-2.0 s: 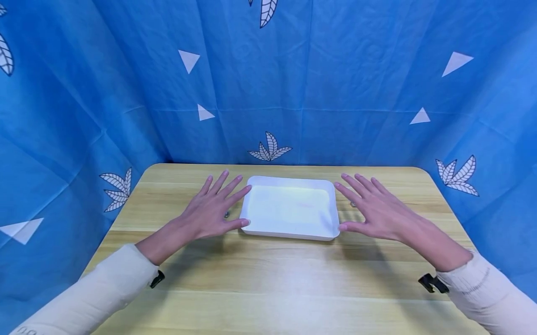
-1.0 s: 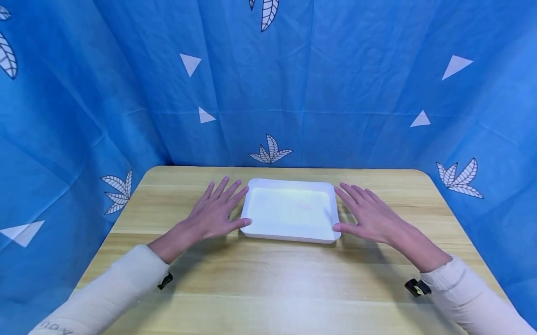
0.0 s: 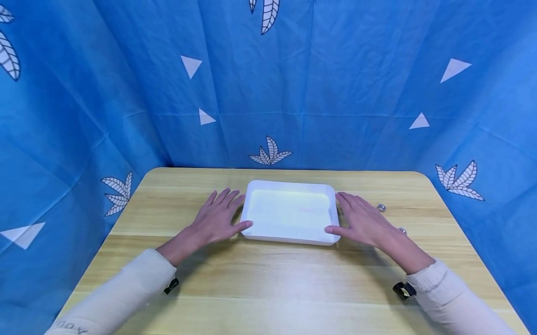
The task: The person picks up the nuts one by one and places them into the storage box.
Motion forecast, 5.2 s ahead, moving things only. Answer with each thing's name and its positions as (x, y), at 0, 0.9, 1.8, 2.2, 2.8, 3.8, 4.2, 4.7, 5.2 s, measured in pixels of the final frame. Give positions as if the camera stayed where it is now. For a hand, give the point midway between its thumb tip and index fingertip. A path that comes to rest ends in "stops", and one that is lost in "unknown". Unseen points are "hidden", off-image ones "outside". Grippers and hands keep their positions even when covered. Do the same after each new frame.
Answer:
white rectangular plastic tray: (290, 212) (290, 212) (291, 212) (292, 214) (297, 217) (302, 220) stops
left hand: (244, 209) (244, 213) (240, 215) (241, 220) (245, 225) (249, 232) (250, 232) (249, 230) (249, 223)
right hand: (330, 211) (330, 215) (334, 217) (336, 217) (341, 221) (346, 221) stops

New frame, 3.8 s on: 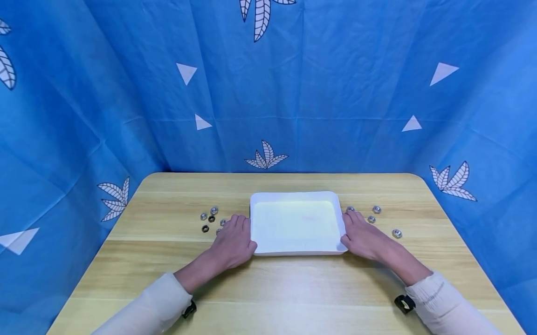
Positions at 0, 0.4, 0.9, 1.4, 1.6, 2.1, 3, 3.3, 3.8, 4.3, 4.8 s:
left hand: (245, 235) (246, 235) (245, 233) (245, 226) (244, 225) (240, 221) (228, 222) (225, 222) (221, 221) stops

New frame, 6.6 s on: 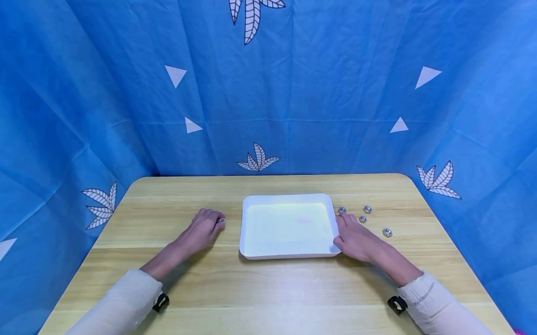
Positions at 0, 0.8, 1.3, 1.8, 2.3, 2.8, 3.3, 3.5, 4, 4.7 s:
small silver hex nut: (222, 221) (228, 218) (231, 216) (235, 214) (241, 214) (249, 213) (256, 212) (258, 213) (266, 214) (275, 216)
left hand: (220, 221) (226, 219) (228, 216) (233, 214) (239, 214) (247, 214) (255, 215) (257, 215) (264, 215) (274, 217)

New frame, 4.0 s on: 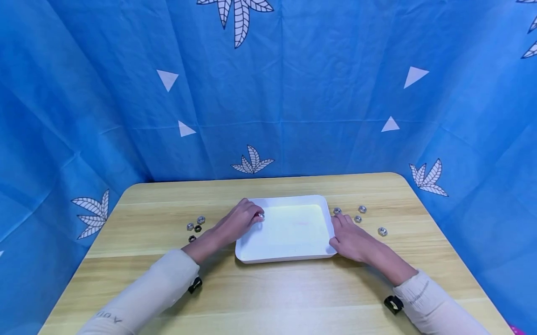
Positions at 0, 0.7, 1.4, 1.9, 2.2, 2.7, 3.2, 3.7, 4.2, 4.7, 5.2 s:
small silver hex nut: (261, 216) (271, 218) stops
left hand: (260, 218) (269, 218) (272, 219) (271, 222) (269, 222) (265, 215) (253, 215) (240, 217) (226, 224) (210, 232) (204, 239)

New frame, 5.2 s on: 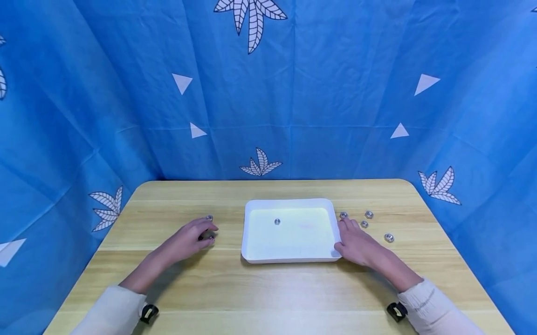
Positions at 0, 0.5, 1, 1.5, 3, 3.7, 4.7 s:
small silver hex nut: (212, 236) (212, 236) (212, 238) (214, 236) (226, 222) (235, 220) (260, 220)
left hand: (211, 237) (210, 240) (210, 241) (210, 238) (224, 223) (236, 222) (259, 223)

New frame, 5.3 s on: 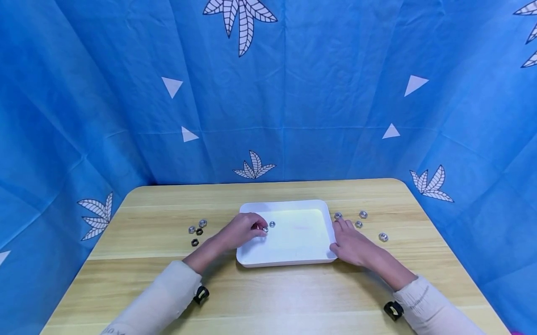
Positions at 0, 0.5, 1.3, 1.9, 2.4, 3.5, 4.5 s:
small silver hex nut: (264, 230) (270, 234) stops

